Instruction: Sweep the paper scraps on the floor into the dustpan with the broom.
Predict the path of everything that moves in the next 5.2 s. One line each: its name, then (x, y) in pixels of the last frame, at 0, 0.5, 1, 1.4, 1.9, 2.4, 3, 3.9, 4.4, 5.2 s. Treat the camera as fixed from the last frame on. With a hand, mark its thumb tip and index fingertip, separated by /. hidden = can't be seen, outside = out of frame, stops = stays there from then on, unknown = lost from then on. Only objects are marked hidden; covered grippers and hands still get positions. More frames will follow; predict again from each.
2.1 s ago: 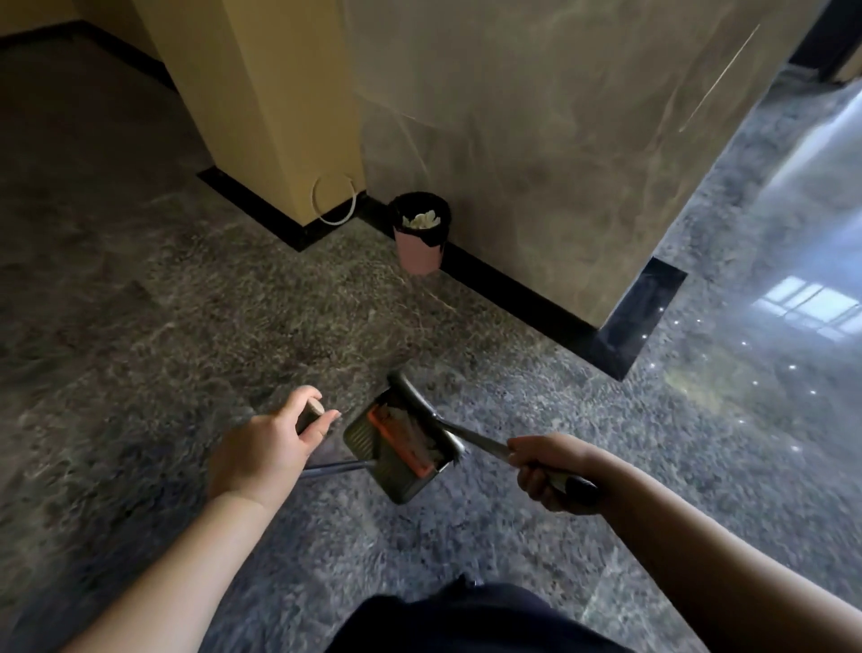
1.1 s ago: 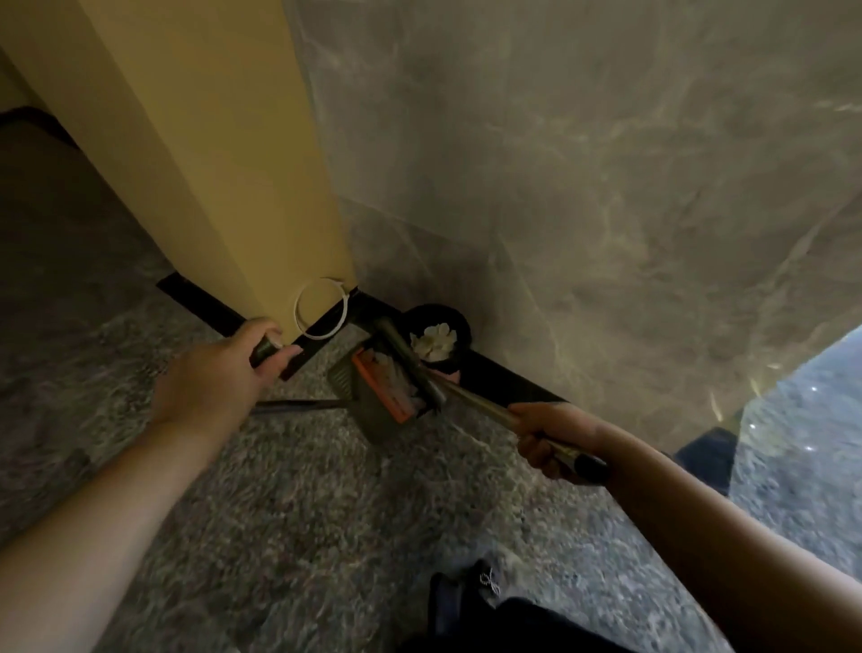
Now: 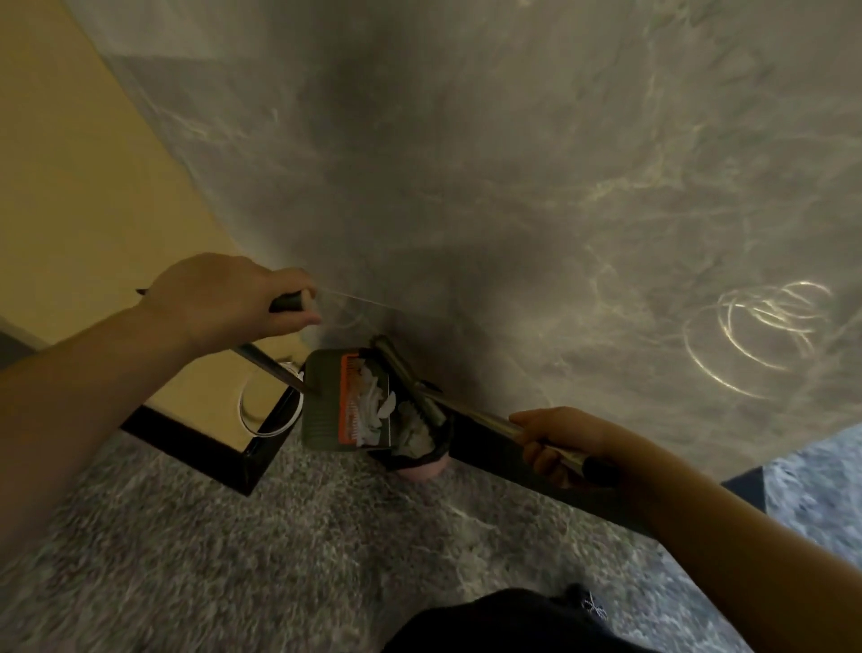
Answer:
green dustpan with orange comb: (345, 400) (456, 367) (488, 347) (491, 340) (488, 346) (509, 355) (504, 365) (518, 350) (509, 348) (510, 337)
broom with metal handle: (438, 399) (507, 381) (519, 371) (519, 362) (530, 363) (551, 364) (547, 372) (553, 368) (547, 368) (545, 377)
pile of white paper scraps: (369, 403) (385, 400) (390, 405) (389, 404) (392, 406) (406, 413) stops
left hand: (311, 313)/(312, 290) (467, 328)/(445, 297) (499, 297)/(469, 275) (520, 298)/(495, 272) (509, 304)/(484, 282) (514, 307)/(488, 286) (543, 318)/(526, 294) (549, 283)/(511, 261) (549, 293)/(514, 270) (550, 275)/(519, 251)
right hand: (523, 440)/(507, 416) (588, 414)/(566, 393) (599, 409)/(573, 393) (599, 399)/(577, 381) (609, 399)/(584, 386) (628, 400)/(602, 384) (625, 409)/(598, 394) (632, 406)/(601, 389) (625, 406)/(599, 394) (618, 414)/(593, 403)

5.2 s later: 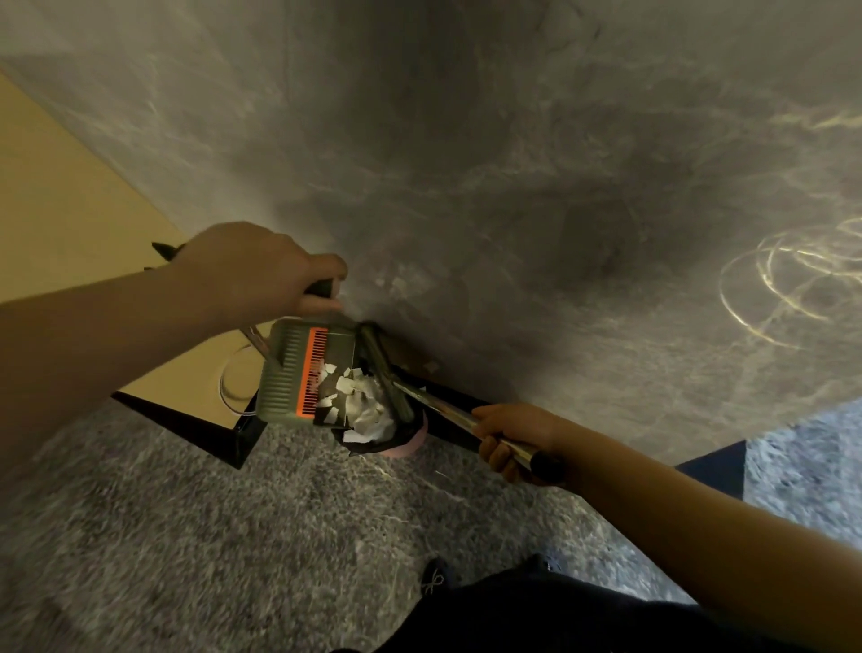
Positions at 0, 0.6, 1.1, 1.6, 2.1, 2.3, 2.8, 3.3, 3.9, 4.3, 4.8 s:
green dustpan with orange comb: (307, 373) (308, 388) (315, 381) (326, 389) (335, 381) (334, 378) (331, 369) (295, 409) (115, 596) outside outside
broom with metal handle: (411, 390) (409, 393) (416, 395) (426, 395) (429, 391) (429, 390) (427, 388) (403, 396) (319, 496) (257, 623) outside
left hand: (336, 308)/(341, 269) (351, 338)/(349, 294) (386, 339)/(382, 304) (414, 348)/(408, 319) (437, 332)/(425, 307) (442, 329)/(431, 301) (413, 322)/(412, 291) (281, 317)/(286, 267) (46, 469)/(70, 388) outside outside
right hand: (477, 432)/(468, 415) (468, 434)/(457, 420) (474, 441)/(460, 425) (483, 443)/(480, 431) (487, 443)/(482, 428) (487, 439)/(470, 423) (485, 439)/(477, 424) (466, 443)/(460, 423) (379, 576)/(395, 514) outside outside

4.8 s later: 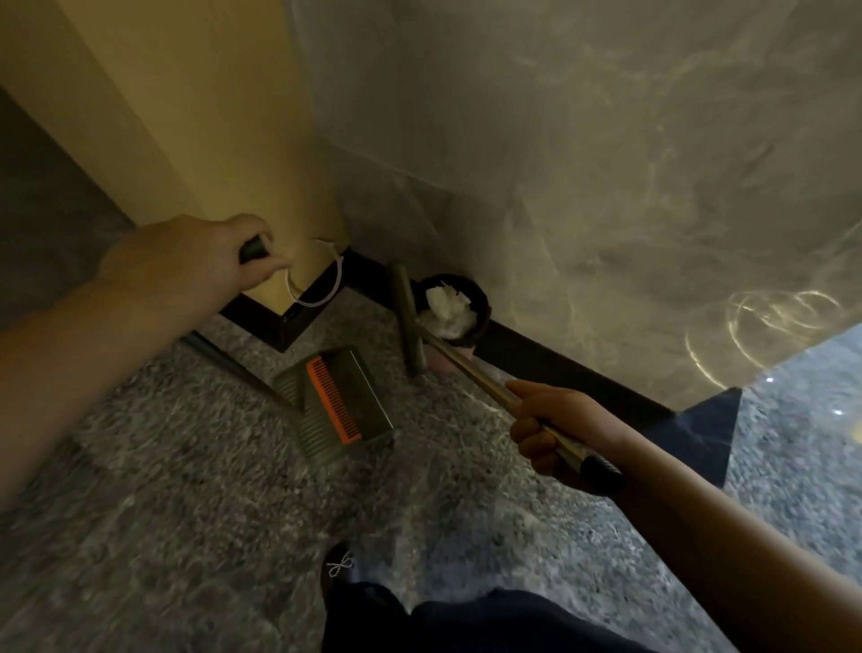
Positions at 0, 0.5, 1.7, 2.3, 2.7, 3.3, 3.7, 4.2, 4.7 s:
green dustpan with orange comb: (333, 403) (192, 365) (259, 184) (304, 190) (327, 204) (324, 168) (325, 159) (329, 169) (326, 170)
broom with metal handle: (438, 345) (305, 327) (323, 216) (377, 254) (414, 252) (391, 228) (384, 221) (406, 227) (371, 210)
pink trash bin with black liner: (448, 320) (448, 320) (453, 316) (523, 355) (550, 365) stops
left hand: (279, 264)/(257, 249) (148, 263)/(145, 264) (249, 142)/(253, 143) (295, 151)/(299, 151) (313, 157)/(318, 160) (308, 139)/(311, 138) (308, 133)/(313, 138) (315, 138)/(319, 142) (323, 146)/(324, 145)
right hand: (506, 409)/(490, 381) (340, 373)/(345, 356) (326, 244)/(323, 239) (360, 282)/(360, 275) (401, 281)/(402, 275) (384, 252)/(383, 249) (375, 249)/(375, 245) (390, 247)/(392, 254) (366, 235)/(370, 237)

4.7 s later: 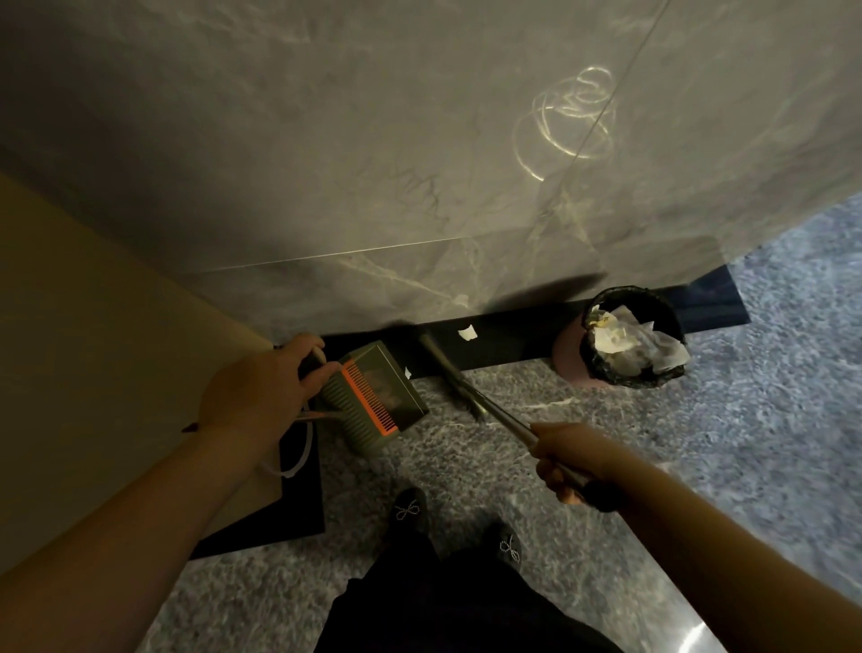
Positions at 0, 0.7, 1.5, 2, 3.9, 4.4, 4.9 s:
green dustpan with orange comb: (372, 397) (356, 395) (351, 405) (368, 423) hidden outside outside
broom with metal handle: (471, 390) (533, 363) (410, 439) (479, 421) outside outside outside
small white paper scrap: (408, 373) (408, 373) (376, 397) (389, 413) hidden outside outside
left hand: (332, 362)/(318, 351) (332, 338)/(317, 317) (343, 334)/(324, 319) (347, 362)/(324, 356) unknown
right hand: (537, 454)/(519, 439) (558, 412)/(552, 404) (498, 478)/(480, 460) (554, 483)/(536, 465) outside outside outside

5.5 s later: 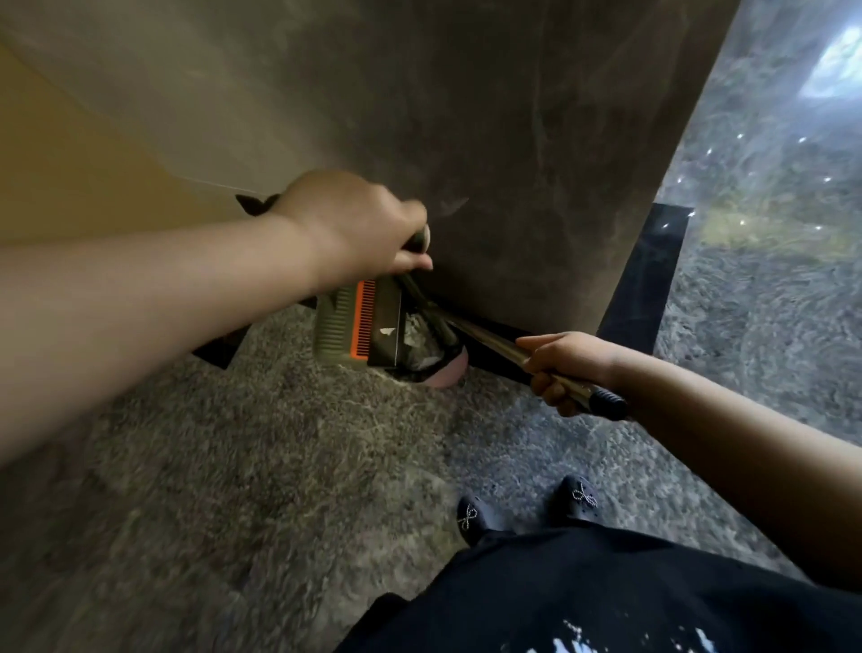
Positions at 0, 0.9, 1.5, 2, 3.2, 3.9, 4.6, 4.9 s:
green dustpan with orange comb: (358, 323) (428, 279) (319, 308) (299, 402) (150, 340) (133, 250) (146, 228) (166, 227)
broom with metal handle: (451, 320) (505, 316) (460, 306) (393, 311) (198, 284) (193, 243) (200, 248) (205, 241)
left hand: (428, 251)/(396, 218) (531, 233)/(507, 206) (289, 182)/(239, 167) (182, 309)/(140, 311) (96, 287)/(82, 292) (108, 209)/(103, 213) (128, 194)/(127, 205) (152, 202)/(150, 209)
right hand: (528, 367)/(509, 334) (570, 380)/(546, 357) (545, 356)/(516, 329) (498, 344)/(470, 318) (229, 289)/(235, 285) (209, 249)/(207, 251) (208, 252)/(204, 249) (208, 247)/(206, 243)

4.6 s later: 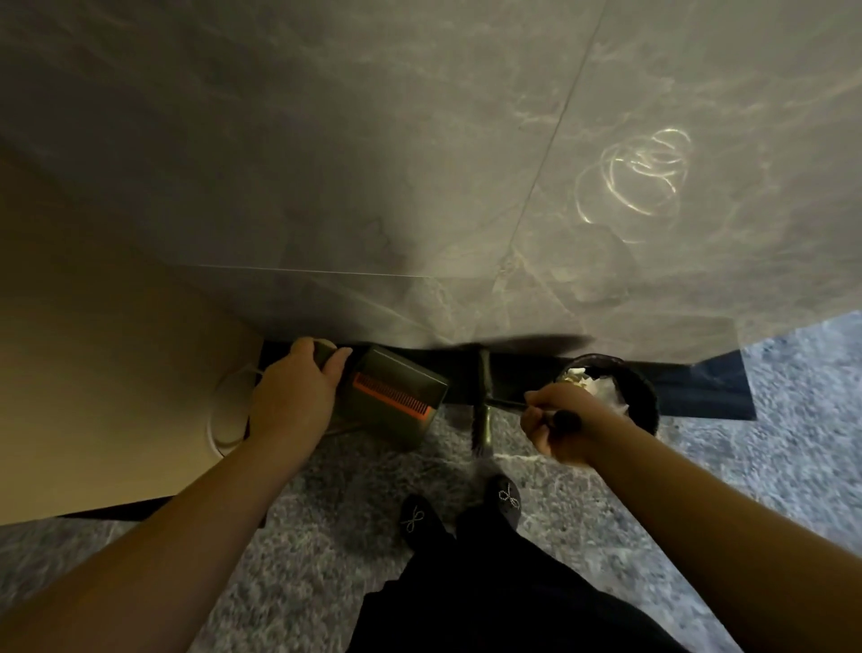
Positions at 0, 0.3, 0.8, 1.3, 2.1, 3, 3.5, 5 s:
green dustpan with orange comb: (393, 396) (407, 381) (416, 366) (422, 360) (404, 366) (355, 368) (400, 363) (430, 332)
broom with metal handle: (496, 403) (489, 387) (492, 372) (504, 376) (480, 360) (469, 358) (478, 354) (503, 332)
left hand: (342, 342)/(320, 360) (365, 342)/(348, 354) (369, 331)/(348, 340) (374, 321)/(352, 332) (337, 325)/(317, 334) (302, 329)/(293, 334) (358, 319)/(350, 322) (394, 304)/(361, 275)
right hand: (527, 407)/(524, 405) (506, 397)/(498, 391) (520, 353)/(495, 388) (528, 396)/(498, 371) (504, 348)/(504, 325) (491, 317)/(495, 295) (494, 292)/(505, 279) (509, 250)/(515, 237)

